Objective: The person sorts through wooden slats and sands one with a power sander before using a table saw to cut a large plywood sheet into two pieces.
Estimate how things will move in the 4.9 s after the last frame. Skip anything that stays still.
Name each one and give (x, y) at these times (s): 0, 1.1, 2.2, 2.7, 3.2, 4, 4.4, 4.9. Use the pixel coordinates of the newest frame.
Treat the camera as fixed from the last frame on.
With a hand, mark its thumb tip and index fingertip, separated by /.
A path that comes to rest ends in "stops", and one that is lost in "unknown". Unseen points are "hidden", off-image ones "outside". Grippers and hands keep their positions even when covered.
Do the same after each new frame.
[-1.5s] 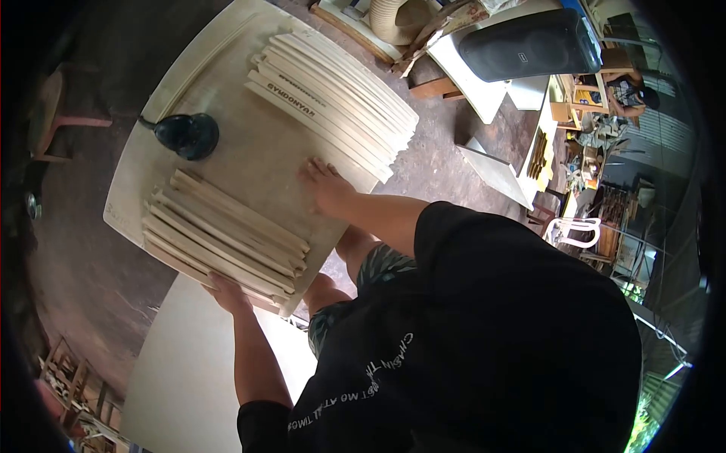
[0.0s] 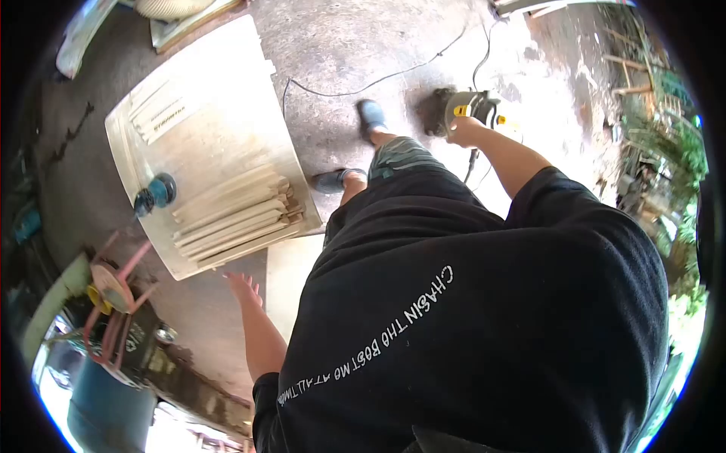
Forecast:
left hand: (223, 272)/(231, 275) (366, 211)/(340, 205) (313, 419)/(311, 423) (273, 420)/(269, 426) (239, 402)/(241, 402) (178, 379)/(181, 375) (161, 363)/(162, 359) (125, 280)/(126, 271)
right hand: (447, 142)/(452, 129) (501, 141)/(498, 130) (266, 243)/(255, 226) (217, 246)/(211, 228) (152, 296)/(149, 283) (170, 348)/(171, 337) (173, 346)/(177, 336) (135, 270)/(138, 259)

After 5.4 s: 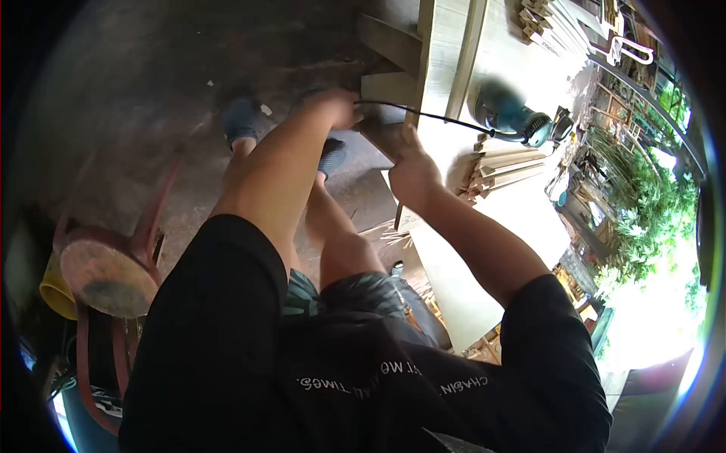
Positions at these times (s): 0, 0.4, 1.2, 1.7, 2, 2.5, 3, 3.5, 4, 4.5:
left hand: (356, 120)/(354, 99) (244, 91)/(241, 90) (220, 63)/(221, 57) (272, 190)/(261, 189) (305, 204)/(288, 219) (348, 220)/(330, 230) (352, 227)/(330, 234) (322, 262)/(301, 251) (296, 226)/(267, 226) (347, 197)/(307, 200)
right hand: (398, 180)/(404, 172) (405, 189)/(410, 180) (401, 186)/(405, 182) (376, 182)/(381, 170) (392, 233)/(395, 233) (445, 211)/(434, 203) (430, 196)/(422, 193) (435, 202)/(426, 199) (431, 202)/(422, 197) (429, 203)/(422, 195)

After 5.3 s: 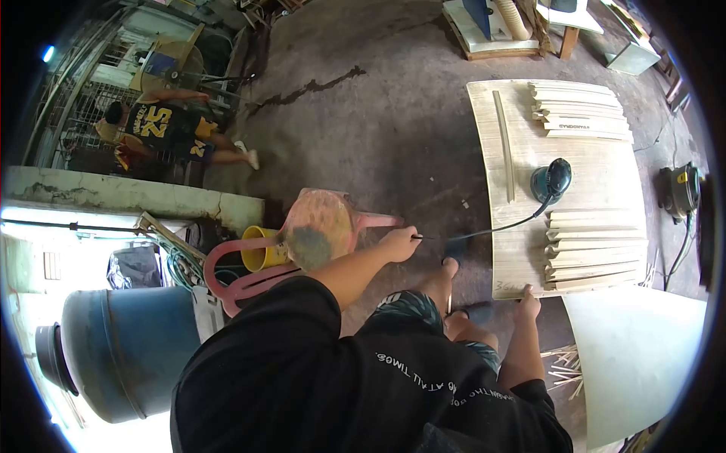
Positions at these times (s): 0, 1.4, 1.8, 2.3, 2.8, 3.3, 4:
teal and black orbital sander: (551, 182) (551, 182) (551, 182) (551, 182) (551, 182) (555, 184) (518, 256)
worn pink plastic chair: (314, 232) (354, 186) (431, 242) (465, 247) hidden hidden hidden
left hand: (420, 242)/(415, 239) (376, 173)/(371, 168) (410, 168)/(404, 166) (429, 155)/(423, 154) (487, 87)/(489, 87) (553, 177)/(560, 169) (506, 166)/(513, 163)
right hand: (530, 284)/(529, 285) (531, 292)/(530, 296) (530, 291)/(531, 295) (534, 288)/(533, 293) (518, 267)/(529, 275) (532, 187)/(546, 193) (522, 272)/(533, 249)

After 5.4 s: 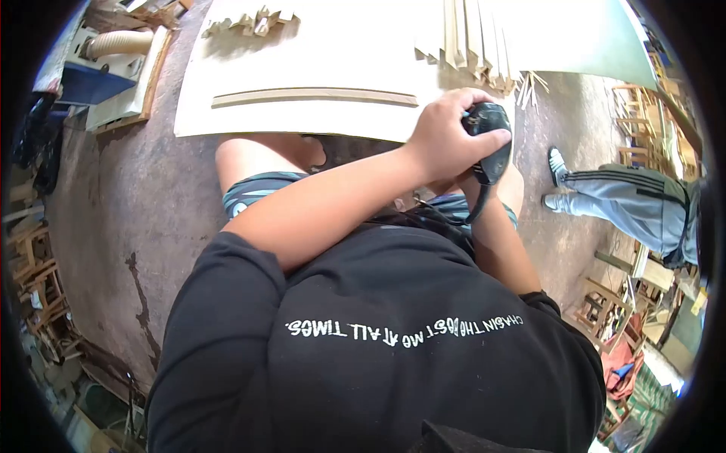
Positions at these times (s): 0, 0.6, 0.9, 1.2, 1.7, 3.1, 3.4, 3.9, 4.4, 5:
teal and black orbital sander: (484, 138) (464, 117) (458, 106) (457, 104) (367, 87) (447, 98) (460, 99) (472, 107) (434, 92) (374, 77)
thin wooden slat: (314, 95) (329, 87) (330, 89) (329, 90) (319, 91) (327, 86) (328, 86) (325, 85) stops
left hand: (503, 139)/(488, 108) (298, 97)/(303, 77) (296, 98)/(302, 80) (298, 97)/(304, 79) stops
right hand: (484, 134)/(474, 113) (441, 117)/(458, 102) (434, 107)/(453, 91) (431, 108)/(451, 89) (367, 85)/(376, 63) (424, 104)/(442, 77) (434, 108)/(452, 81) (451, 112)/(469, 88) (409, 103)/(427, 72) (350, 94)/(358, 63)

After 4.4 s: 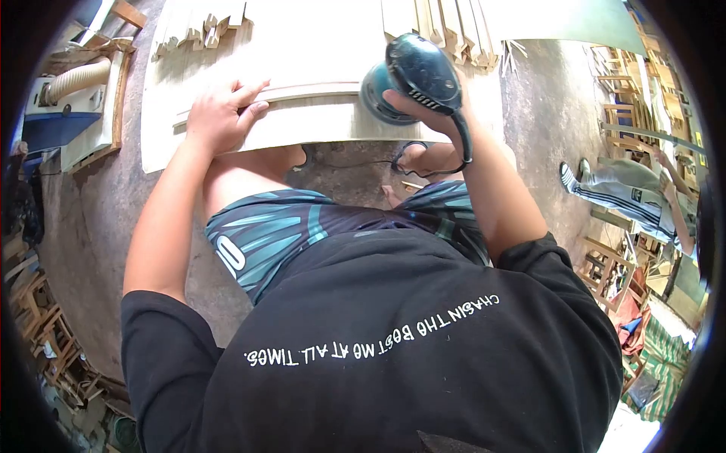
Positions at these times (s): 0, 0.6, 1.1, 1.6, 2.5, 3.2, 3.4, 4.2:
teal and black orbital sander: (412, 79) (341, 72) (349, 74) (365, 78) (422, 84) (328, 68) (389, 73) (434, 86)
right hand: (386, 99)/(401, 59) (318, 100)/(321, 61) (325, 104)/(328, 59) (338, 102)/(349, 62) (397, 100)/(411, 64) (304, 97)/(310, 58) (362, 96)/(376, 55) (410, 102)/(424, 66)

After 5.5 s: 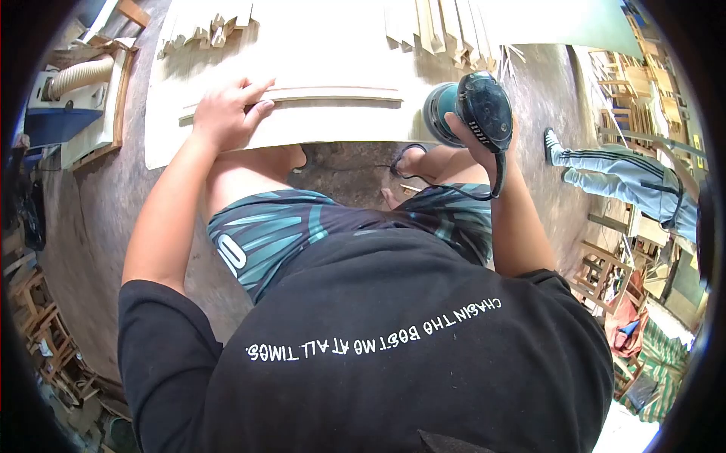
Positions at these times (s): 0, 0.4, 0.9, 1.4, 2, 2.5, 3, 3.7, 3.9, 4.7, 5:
teal and black orbital sander: (471, 111) (467, 118) (439, 90) (392, 51) (326, 66) (305, 60) (350, 53) (325, 56) (354, 55) (467, 113) (460, 112)
thin wooden slat: (290, 94) (286, 96) (294, 79) (284, 88) (264, 94) (259, 97) (259, 99) (253, 106) (261, 94) (328, 82) (329, 108)
left hand: (269, 104)/(273, 84) (234, 115)/(221, 82) (220, 118)/(220, 96) (217, 116)/(216, 102) (220, 114)/(219, 101) (223, 113)/(225, 102) (221, 118)/(221, 103) (222, 119)/(223, 104) (220, 115)/(218, 102) (259, 109)/(256, 95) (261, 123)/(258, 103)
right hand: (446, 119)/(463, 94) (442, 129)/(459, 101) (414, 100)/(432, 72) (369, 68)/(383, 41) (299, 95)/(314, 54) (284, 85)/(298, 50) (335, 56)/(344, 23) (303, 69)/(311, 34) (336, 67)/(353, 41) (451, 119)/(459, 102) (437, 122)/(449, 101)

